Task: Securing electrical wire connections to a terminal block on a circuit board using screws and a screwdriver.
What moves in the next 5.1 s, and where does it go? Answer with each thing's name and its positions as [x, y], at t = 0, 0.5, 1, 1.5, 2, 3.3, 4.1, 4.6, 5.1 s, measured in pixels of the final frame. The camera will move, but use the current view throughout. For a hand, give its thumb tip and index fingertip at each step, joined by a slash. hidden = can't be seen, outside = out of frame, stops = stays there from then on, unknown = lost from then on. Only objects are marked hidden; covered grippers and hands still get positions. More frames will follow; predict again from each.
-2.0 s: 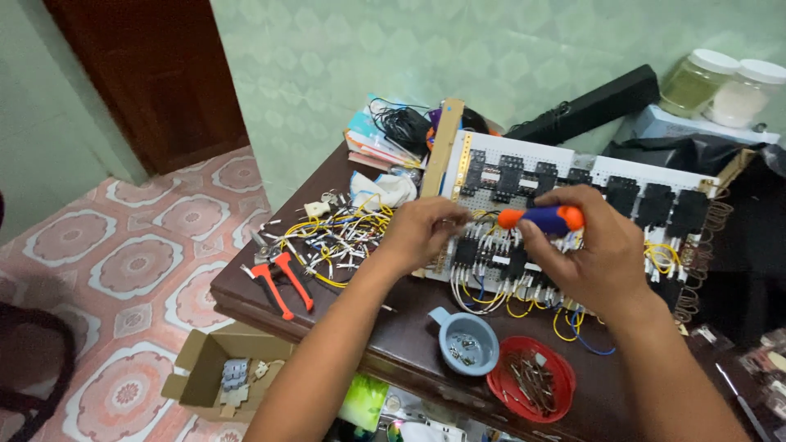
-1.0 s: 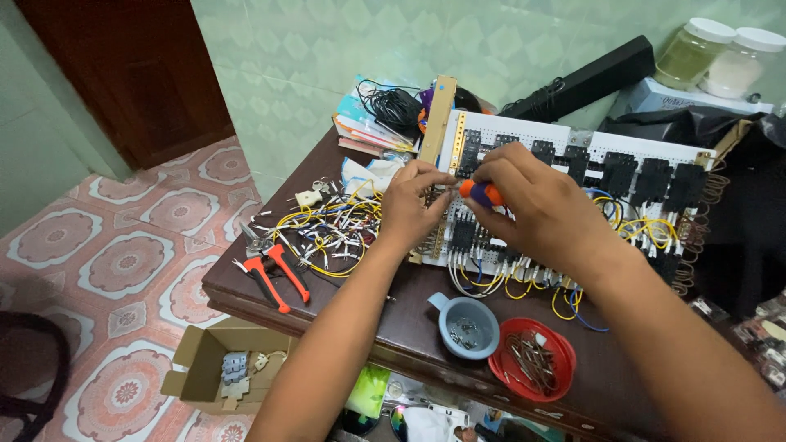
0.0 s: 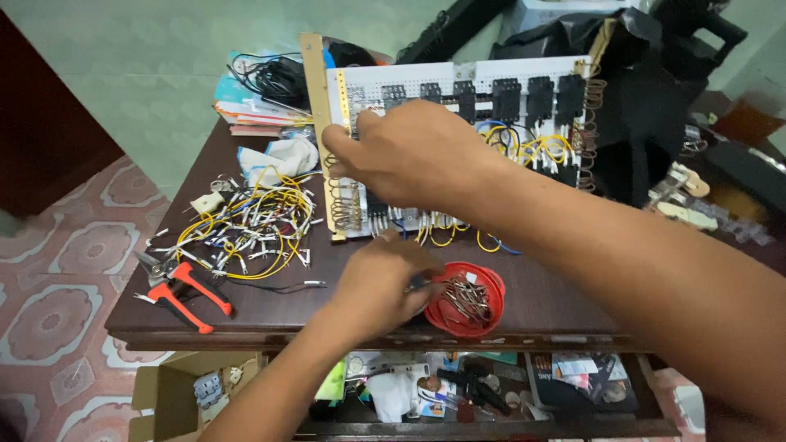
left hand: [434, 286]/[440, 272] [458, 254]/[477, 248] [447, 267]/[452, 261] [385, 242]/[397, 233] [317, 148]/[308, 137] [325, 149]/[316, 140] [327, 147]/[323, 142] stops
right hand: [353, 155]/[344, 133] [361, 145]/[355, 140] [353, 152]/[353, 143] [363, 161]/[345, 142] [352, 143]/[346, 132] [347, 137]/[341, 129] [358, 162]/[367, 154] [331, 184]/[335, 145] [335, 170]/[343, 147]

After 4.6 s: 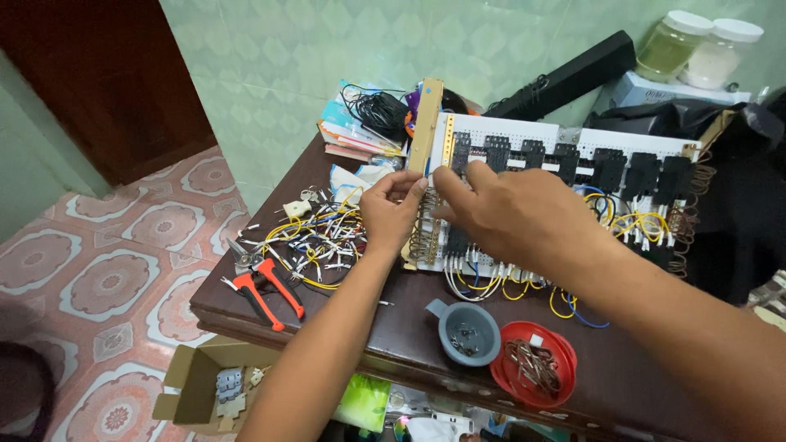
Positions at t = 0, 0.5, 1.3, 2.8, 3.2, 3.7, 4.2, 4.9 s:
right hand: [442, 217]/[455, 182] [448, 205]/[460, 185] [464, 207]/[448, 187] [437, 208]/[461, 175] [451, 200]/[454, 185] [478, 205]/[463, 194] [470, 199]/[465, 184] [460, 205]/[454, 199]

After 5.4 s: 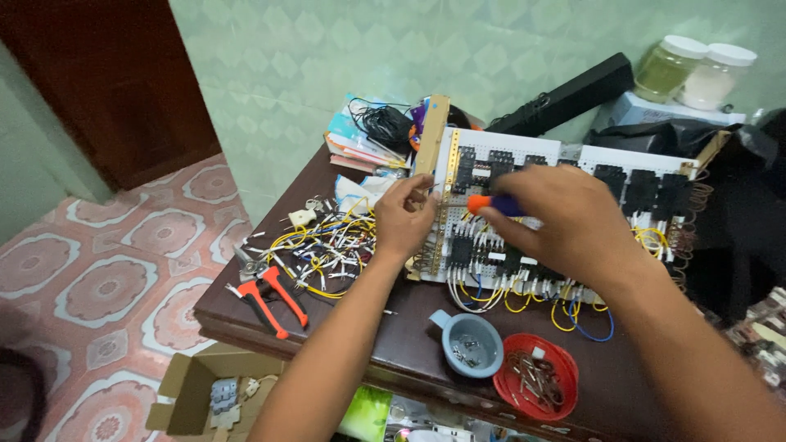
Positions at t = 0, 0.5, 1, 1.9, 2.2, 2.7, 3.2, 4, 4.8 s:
orange and blue screwdriver: [484, 204] [603, 192] [591, 202] [572, 244] [527, 286] [509, 292] [538, 282] [553, 275] [563, 273]
small metal screw: hidden hidden hidden hidden hidden hidden [492, 321] [497, 319] [510, 311]
left hand: [436, 194]/[432, 180] [426, 197]/[435, 191] [431, 197]/[438, 191] [443, 187]/[438, 180] [440, 190]/[443, 186] [455, 207]/[463, 202] [491, 322]/[497, 309] [491, 328]/[495, 324] [505, 326]/[495, 320]
right hand: [486, 213]/[494, 193] [633, 194]/[640, 195] [617, 200]/[625, 201] [593, 229]/[601, 219] [530, 270]/[534, 252] [509, 278]/[513, 266] [544, 263]/[553, 253] [563, 256]/[571, 246] [578, 263]/[579, 244]

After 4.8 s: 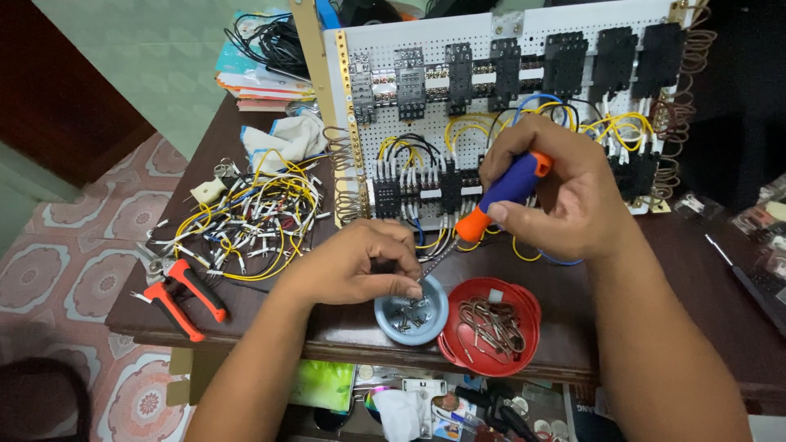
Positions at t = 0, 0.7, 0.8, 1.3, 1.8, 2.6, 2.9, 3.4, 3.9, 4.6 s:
orange and blue screwdriver: [476, 222] [609, 150] [608, 151] [631, 133] [609, 134] [593, 136] [588, 138] [583, 141] [579, 142] [573, 148]
short brown jumper wire: hidden hidden hidden hidden [311, 111] [317, 115] [318, 115] [323, 121] [316, 118] [329, 130]
small metal screw: [419, 281] [480, 234] [479, 234] [505, 210] [500, 201] [485, 203] [481, 205] [476, 208] [473, 212] [467, 218]
left hand: [422, 297]/[415, 286] [480, 312]/[485, 304] [476, 300]/[471, 308] [415, 211]/[412, 210] [296, 117]/[298, 110] [304, 117]/[302, 117] [303, 117]/[303, 119] [310, 122]/[308, 122] [300, 116]/[298, 117] [313, 119]/[311, 119]
right hand: [493, 206]/[496, 175] [663, 124]/[666, 85] [663, 123]/[665, 88] [693, 107]/[678, 79] [667, 111]/[653, 88] [645, 114]/[634, 89] [638, 118]/[629, 91] [632, 119]/[628, 94] [628, 124]/[625, 94] [624, 127]/[621, 98]

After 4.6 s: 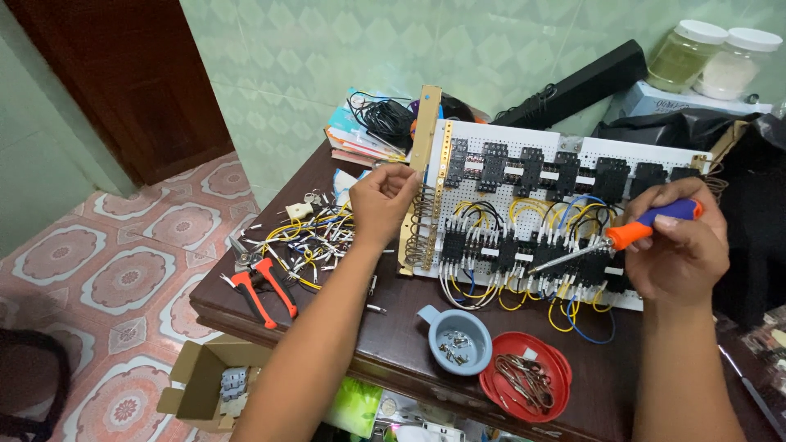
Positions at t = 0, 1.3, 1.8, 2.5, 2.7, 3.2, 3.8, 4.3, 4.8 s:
orange and blue screwdriver: [624, 235] [468, 193] [456, 197] [442, 199] [438, 203] hidden hidden hidden hidden
right hand: [664, 226]/[662, 207] [471, 192]/[487, 179] [458, 207]/[468, 193] [451, 216]/[451, 195] [444, 213]/[453, 198] [424, 220]/[453, 203] [458, 211]/[442, 201] [435, 212]/[444, 194] [429, 207]/[447, 187]

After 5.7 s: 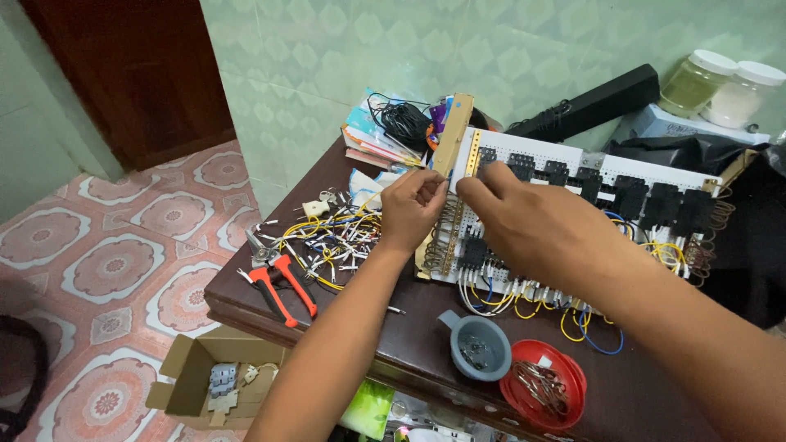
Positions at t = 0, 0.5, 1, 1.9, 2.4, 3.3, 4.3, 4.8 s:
right hand: [500, 219]/[479, 202] [474, 211]/[490, 200] [494, 217]/[481, 204] [483, 214]/[491, 194] [476, 215]/[494, 193] [506, 210]/[477, 182] [479, 212]/[499, 198] [475, 217]/[508, 212]

